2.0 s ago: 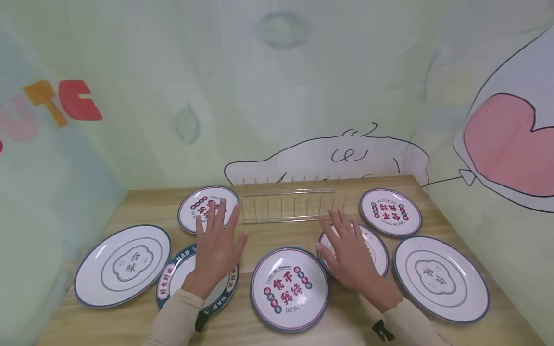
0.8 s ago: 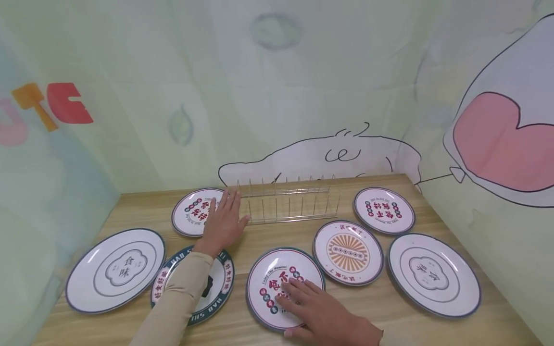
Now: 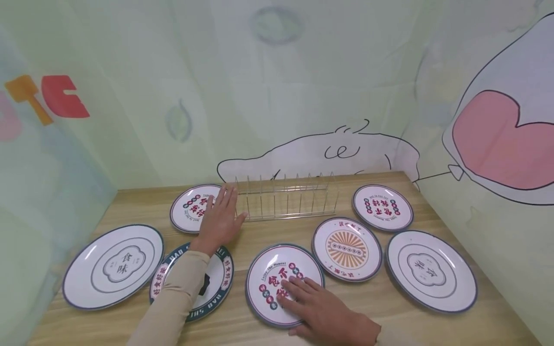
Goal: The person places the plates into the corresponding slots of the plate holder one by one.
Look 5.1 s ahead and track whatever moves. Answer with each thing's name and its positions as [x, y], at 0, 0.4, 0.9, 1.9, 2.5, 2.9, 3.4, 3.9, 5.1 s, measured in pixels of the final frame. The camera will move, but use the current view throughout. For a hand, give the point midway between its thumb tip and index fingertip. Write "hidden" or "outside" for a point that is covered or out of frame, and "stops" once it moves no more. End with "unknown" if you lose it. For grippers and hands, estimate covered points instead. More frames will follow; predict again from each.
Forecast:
small white plate with red characters: [285, 285] [284, 280] [284, 271] [261, 170] [257, 172] [252, 183] [250, 183] [243, 180] [242, 183]
right hand: [272, 310] [270, 303] [274, 290] [263, 169] [251, 163] [247, 170] [239, 174] [232, 177] [256, 196]

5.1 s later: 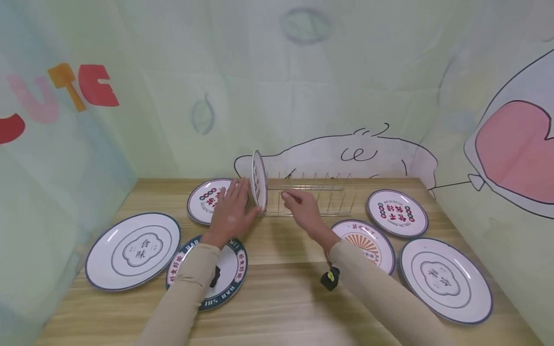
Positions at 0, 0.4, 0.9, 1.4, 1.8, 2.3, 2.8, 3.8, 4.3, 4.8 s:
small plate with orange sunburst: [362, 249] [362, 249] [362, 249] [359, 249] [360, 249] [361, 248] [355, 253] [322, 247] [307, 241] [295, 217]
right hand: [273, 193] [308, 223] [334, 264] [338, 267] [340, 266] [344, 266] [342, 272] [320, 263] [303, 252] [291, 226]

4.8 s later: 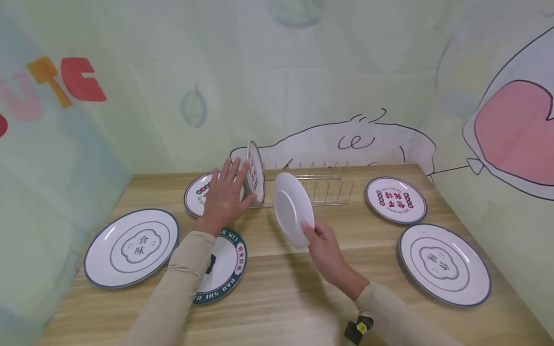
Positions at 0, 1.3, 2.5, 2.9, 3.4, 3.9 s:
small plate with orange sunburst: [293, 210] [272, 176] [267, 167] stops
right hand: [289, 218] [263, 176] [248, 170] [249, 170] [262, 171] [311, 180]

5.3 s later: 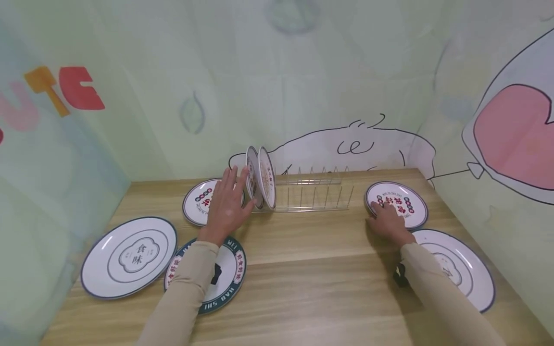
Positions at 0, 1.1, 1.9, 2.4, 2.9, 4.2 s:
small white plate with red characters: [396, 205] [396, 203] [396, 201] [390, 198] [380, 185] [363, 169]
right hand: [358, 209] [362, 204] [367, 204] [366, 198] [369, 190] [354, 172]

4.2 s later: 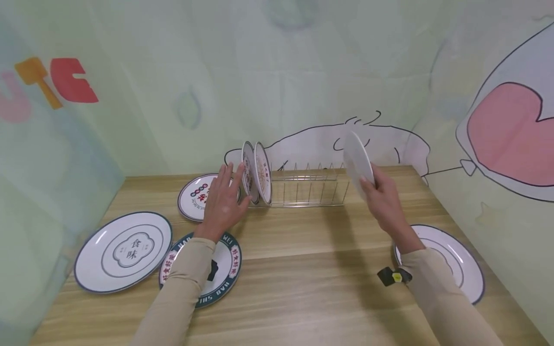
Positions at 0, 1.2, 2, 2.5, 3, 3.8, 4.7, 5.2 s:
small white plate with red characters: [358, 165] [294, 186] [288, 193] [284, 186] [280, 178] [277, 170] stops
right hand: [350, 169] [288, 186] [280, 190] [274, 184] [269, 179] [263, 174] [258, 174] [258, 174]

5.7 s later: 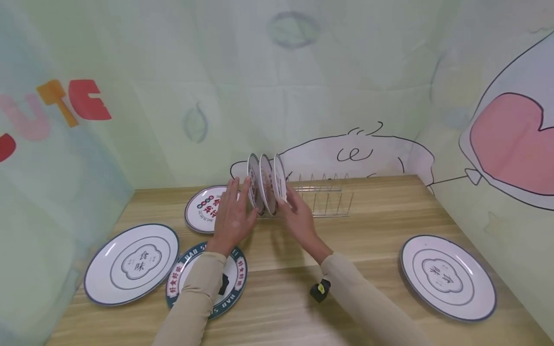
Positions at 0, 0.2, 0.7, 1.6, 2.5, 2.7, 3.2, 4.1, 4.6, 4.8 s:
large white blue-rimmed plate: [448, 278] [448, 278] [448, 278] [448, 278] [448, 278] [448, 278] [451, 273] [424, 247] [383, 216] [376, 218]
right hand: [273, 190] [281, 193] [319, 200] [378, 220] [390, 243] [393, 250] [401, 251] [383, 238] [375, 228] [367, 224]

